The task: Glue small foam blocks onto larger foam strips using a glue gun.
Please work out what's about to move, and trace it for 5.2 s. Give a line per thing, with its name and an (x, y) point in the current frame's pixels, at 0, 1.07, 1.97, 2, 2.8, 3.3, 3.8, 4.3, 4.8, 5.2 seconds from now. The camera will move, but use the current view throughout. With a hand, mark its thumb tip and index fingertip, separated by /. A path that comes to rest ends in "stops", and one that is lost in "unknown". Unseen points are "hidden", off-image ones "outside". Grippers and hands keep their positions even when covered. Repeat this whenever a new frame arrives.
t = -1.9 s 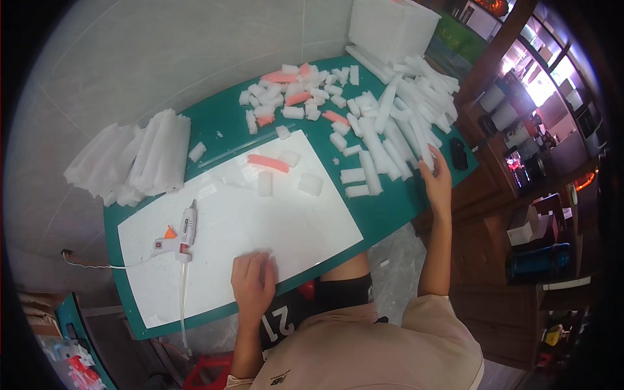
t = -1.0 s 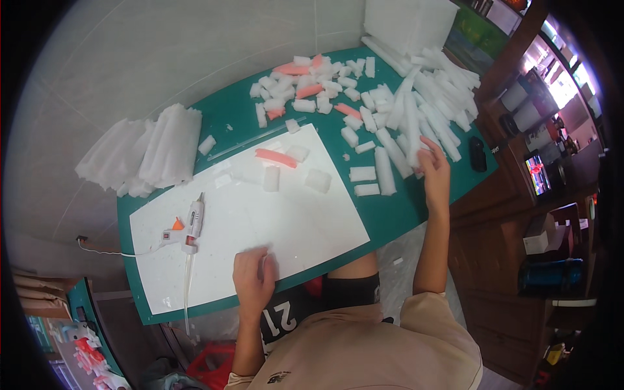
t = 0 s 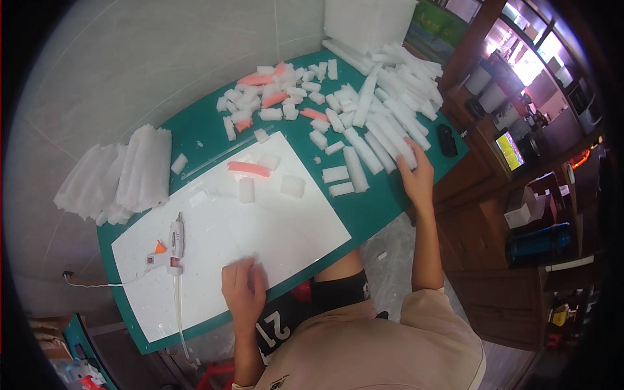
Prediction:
long white foam strip: (396, 139) (403, 129) (342, 168) (329, 181) (274, 238) (268, 239) (259, 259) (266, 256) stops
long white foam strip: (384, 139) (392, 133) (332, 185) (322, 201) (261, 250) (255, 252) (255, 268) stops
left hand: (256, 269)/(251, 262) (259, 270)/(255, 262) (248, 277)/(245, 270) (246, 278)/(242, 271) (282, 263)/(232, 232) (265, 265)/(223, 237) (242, 253)/(217, 227) (244, 249)/(227, 228) (245, 249)/(225, 234) (244, 262)/(223, 250)
right hand: (400, 160)/(407, 140) (419, 150)/(415, 147) (361, 200)/(372, 180) (349, 215)/(359, 189) (297, 267)/(298, 236) (293, 279)/(289, 239) (295, 287)/(285, 256) (300, 284)/(290, 253) (302, 278)/(292, 248) (303, 269)/(285, 243)

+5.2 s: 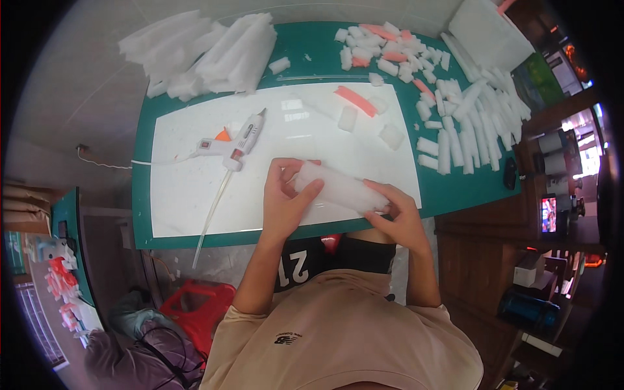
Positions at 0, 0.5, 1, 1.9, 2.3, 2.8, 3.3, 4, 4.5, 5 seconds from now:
long white foam strip: (341, 187) (331, 190) (331, 194) (329, 189) (334, 187) (333, 185) (329, 183) stops
long white foam strip: (337, 195) (325, 197) (347, 204) (345, 201) (346, 191) stops
left hand: (321, 184)/(303, 163) (310, 182)/(301, 162) (308, 195)/(300, 177) (307, 211)/(295, 200) (310, 211)/(302, 204) (312, 211)/(305, 201) (311, 209)/(301, 198) (308, 206)/(298, 195) stops
right hand: (369, 215)/(365, 183) (360, 221)/(357, 183) (360, 220)/(359, 190) (358, 202)/(351, 179) (409, 136)/(410, 116) (433, 100)/(433, 88) (408, 81)/(407, 68) (422, 83)/(419, 77) (438, 80)/(435, 72) (409, 73)/(413, 70)

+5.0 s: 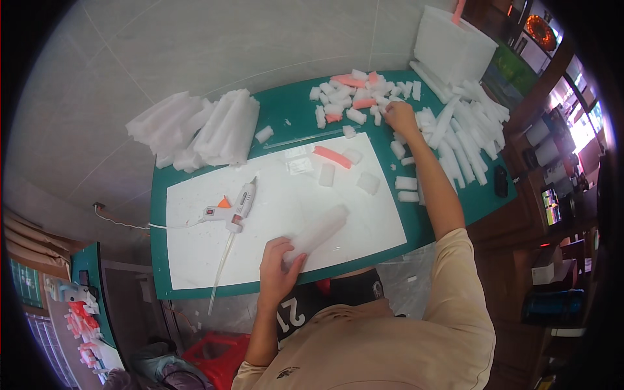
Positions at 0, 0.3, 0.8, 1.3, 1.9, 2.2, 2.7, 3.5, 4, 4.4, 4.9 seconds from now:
long white foam strip: (316, 231) (316, 231) (314, 231) (314, 231) (313, 229) (313, 230) (304, 210) (293, 214) (299, 203) stops
small white and pink foam block: hidden (392, 107) (392, 108) (399, 118) (409, 113) (465, 126) (384, 221) (358, 227) (357, 229) (353, 224) (333, 196)
left hand: (301, 256)/(291, 248) (302, 256)/(291, 247) (299, 254)/(287, 245) (298, 254)/(286, 244) (299, 253)/(287, 245) (299, 253)/(287, 245) (287, 230)/(274, 216) (295, 250)/(290, 243) (291, 248)/(286, 223) (202, 242)/(202, 224) (214, 221)/(223, 194)
right hand: (384, 114)/(388, 110) (396, 107)/(393, 105) (399, 107)/(391, 106) (406, 113)/(395, 110) (419, 111)/(413, 110) (470, 126)/(465, 123) (393, 219)/(388, 216) (365, 226)/(360, 223) (364, 228)/(361, 225) (359, 223)/(355, 218) (343, 197)/(336, 191)

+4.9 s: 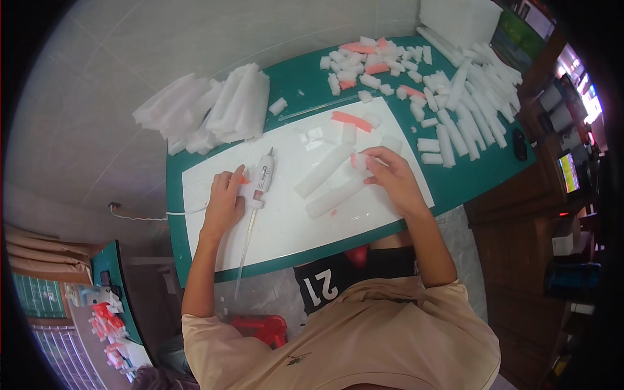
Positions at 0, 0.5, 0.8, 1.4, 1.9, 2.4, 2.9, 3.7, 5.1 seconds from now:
white hot glue gun: (259, 183) (300, 172) (303, 175) (305, 179) (306, 180) (308, 179) (306, 182) stops
small white and pink foam block: (359, 162) (349, 146) (332, 141) (332, 145) (332, 148) (333, 148) (334, 150) stops
left hand: (236, 199)/(243, 171) (270, 186)/(283, 161) (272, 190)/(284, 165) (274, 193)/(286, 170) (276, 194)/(288, 171) (275, 195)/(293, 175) (273, 195)/(288, 175) (275, 196)/(290, 174) (275, 197)/(293, 178)
right hand: (368, 161)/(361, 157) (358, 147)/(353, 141) (338, 147)/(336, 142) (339, 148)/(336, 144) stops

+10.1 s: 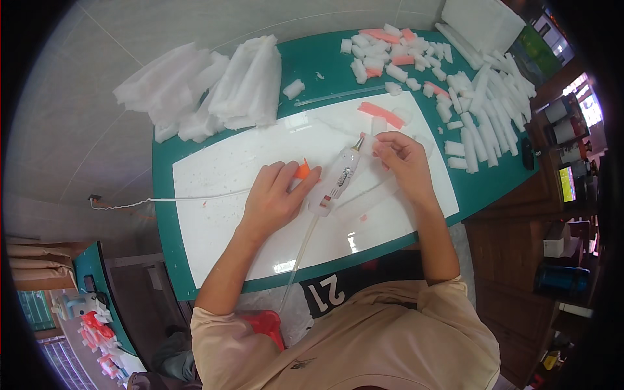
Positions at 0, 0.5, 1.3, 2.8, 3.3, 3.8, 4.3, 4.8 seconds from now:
white hot glue gun: (334, 178) (333, 178) (331, 177) (336, 179) (331, 177) (325, 174) (298, 150) (303, 154)
small white and pink foam block: (369, 144) (369, 143) (368, 142) (369, 146) (369, 146) (395, 136) (404, 165) (404, 179)
right hand: (375, 147)/(371, 143) (375, 148)/(372, 143) (378, 147)/(373, 142) (375, 150)/(370, 144) (375, 149)/(370, 144) (404, 136)/(399, 131) (414, 164)/(414, 160) (414, 179)/(414, 173)

